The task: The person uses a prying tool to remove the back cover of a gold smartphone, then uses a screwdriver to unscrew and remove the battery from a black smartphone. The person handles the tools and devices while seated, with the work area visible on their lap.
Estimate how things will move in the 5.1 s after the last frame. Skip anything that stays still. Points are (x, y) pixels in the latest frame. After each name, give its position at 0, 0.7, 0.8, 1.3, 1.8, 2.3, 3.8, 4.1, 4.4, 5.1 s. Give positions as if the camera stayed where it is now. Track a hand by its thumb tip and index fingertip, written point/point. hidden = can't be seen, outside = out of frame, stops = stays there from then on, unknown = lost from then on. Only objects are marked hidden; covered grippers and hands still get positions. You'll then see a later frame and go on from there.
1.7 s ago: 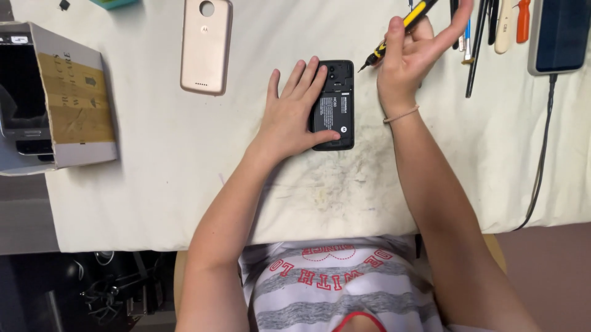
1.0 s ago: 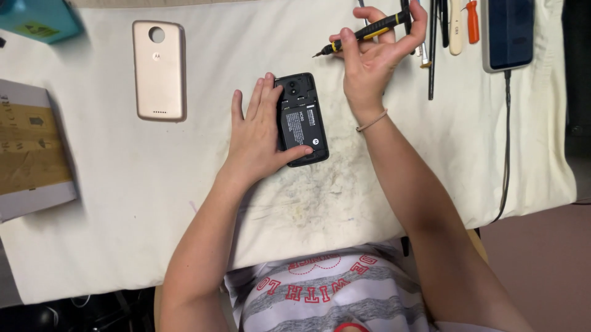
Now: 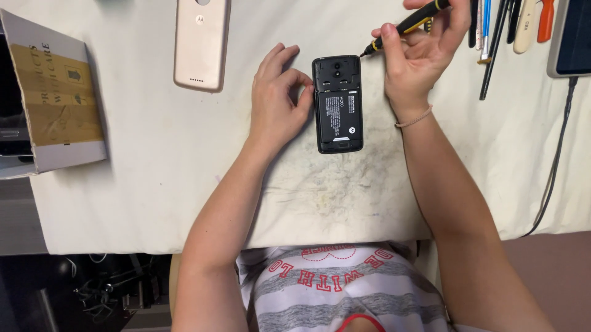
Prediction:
black and yellow screwdriver: (406, 26) (367, 43) (371, 42) (384, 36) (388, 24) (386, 41) (392, 36) (396, 35) (392, 36) (389, 38)
left hand: (308, 88)/(309, 88) (319, 100)/(305, 52) (334, 106)/(298, 44) (336, 117)/(317, 59) stops
right hand: (389, 21)/outside (368, 47)/(370, 29) (371, 45)/(382, 24) (360, 45)/(403, 7) (382, 29)/outside (391, 48)/(406, 13) (385, 32)/outside (385, 31)/(431, 11) (374, 37)/(423, 16) (378, 36)/(418, 16)

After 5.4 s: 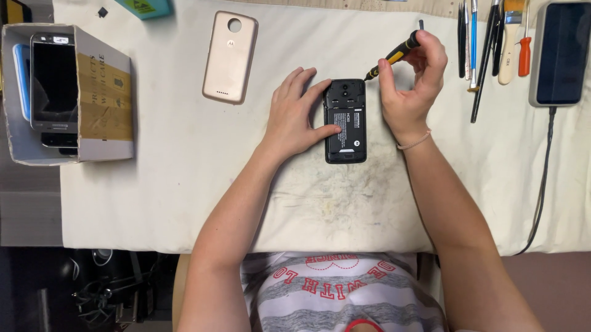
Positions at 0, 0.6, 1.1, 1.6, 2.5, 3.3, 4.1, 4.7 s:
black and yellow screwdriver: (395, 55) (388, 61) (396, 54) (407, 54) (410, 54) (411, 55) (406, 59) (408, 60)
right hand: (383, 60)/(420, 36) (377, 61)/(411, 42) (392, 57)/(422, 26) (404, 58)/(439, 27) (406, 58)/(443, 30) (407, 60)/(446, 30) (401, 62)/(436, 34) (404, 62)/(438, 39)

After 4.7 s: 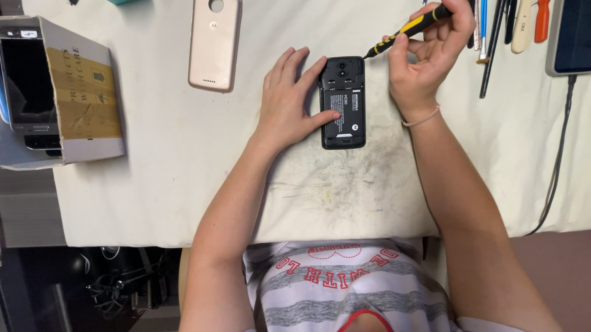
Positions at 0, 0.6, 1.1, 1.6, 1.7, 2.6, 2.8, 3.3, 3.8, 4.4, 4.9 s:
black smartphone with exposed battery: (343, 102) (343, 102) (343, 102) (343, 102) (343, 102) (330, 99) (297, 82) (277, 74) (261, 62) (288, 77) (336, 99)
black and yellow screwdriver: (409, 30) (409, 30) (406, 32) (406, 31) (408, 31) (433, 24) (424, 25) (414, 29) (379, 51) (372, 61) (410, 47)
left hand: (341, 114)/(324, 58) (342, 114)/(324, 58) (342, 113)/(324, 58) (342, 114)/(324, 59) (342, 114)/(325, 59) (325, 112)/(312, 87) (316, 88)/(342, 86) (303, 78)/(329, 71) (254, 65)/(200, 29) (285, 79)/(278, 43) (327, 102)/(309, 41)
right hand: (404, 33)/(442, 2) (404, 36)/(442, 6) (399, 39)/(435, 12) (402, 36)/(439, 6) (403, 35)/(443, 5) (426, 24)/(498, 6) (417, 28)/(465, 9) (406, 33)/(453, 16) (369, 49)/(393, 53) (393, 58)/(369, 26) (394, 37)/(446, 11)

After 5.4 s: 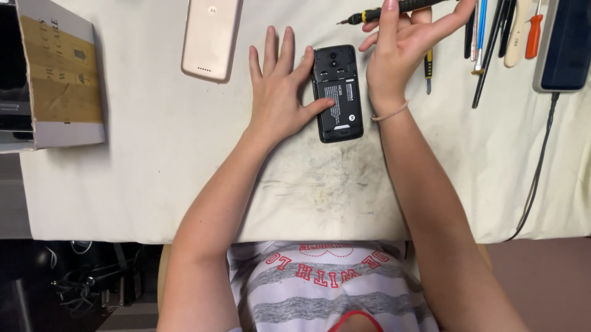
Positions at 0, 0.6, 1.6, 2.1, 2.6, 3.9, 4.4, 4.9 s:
black and yellow screwdriver: (399, 8) (371, 15) (360, 25) (346, 26) (325, 25) (340, 23) (336, 25) (334, 22)
left hand: (338, 101)/(313, 48) (340, 104)/(311, 43) (341, 103)/(306, 45) (341, 102)/(307, 43) (304, 60)/(297, 12) (266, 1)/(241, 34) unknown
right hand: (391, 1)/outside (363, 15)/outside (359, 19)/outside (338, 30)/(370, 0) (318, 33)/(322, 20) (323, 35)/(334, 31) (327, 32)/(333, 24) (326, 32)/(328, 29)

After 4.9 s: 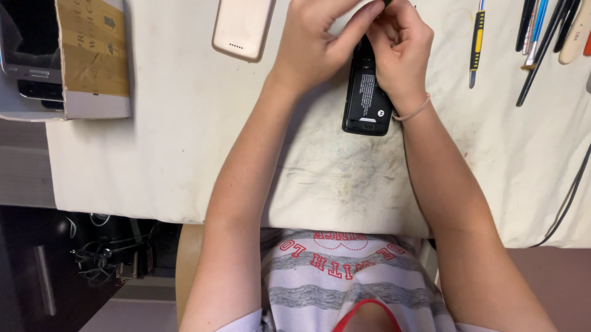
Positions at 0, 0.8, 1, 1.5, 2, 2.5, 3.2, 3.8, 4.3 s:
black and yellow screwdriver: (382, 5) (377, 1) (383, 5) (375, 1) hidden hidden hidden (375, 5) outside
left hand: (374, 5)/(379, 6) (356, 35)/outside (359, 38)/outside (352, 17)/outside outside (383, 4)/outside (378, 8)/(390, 2) (377, 6)/(384, 3) (382, 5)/outside
right hand: (368, 16)/(371, 12) (374, 16)/outside (360, 25)/(378, 19) (363, 21)/(366, 16) (364, 27)/(358, 26) (351, 29)/(365, 6) (365, 29)/(361, 9) (356, 37)/outside outside

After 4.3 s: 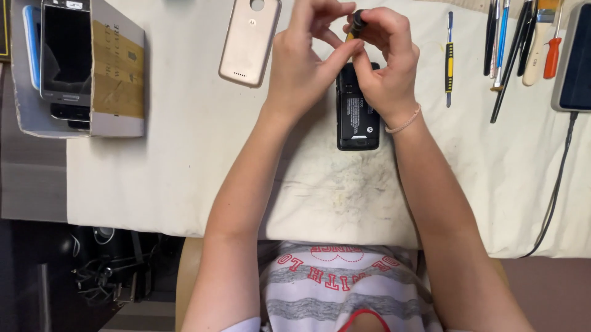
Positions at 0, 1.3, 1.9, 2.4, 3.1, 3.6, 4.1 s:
black and yellow screwdriver: (355, 30) (361, 32) (365, 33) (361, 35) (360, 30) (372, 29) (369, 33)
left hand: (359, 45)/(336, 13) (300, 62)/(285, 40) stops
right hand: (357, 39)/(366, 16) (354, 43)/(376, 11) (353, 42)/(385, 12) (369, 47)/(380, 13) (358, 49)/(378, 3) (366, 37)/(408, 2) (362, 37)/(402, 5)

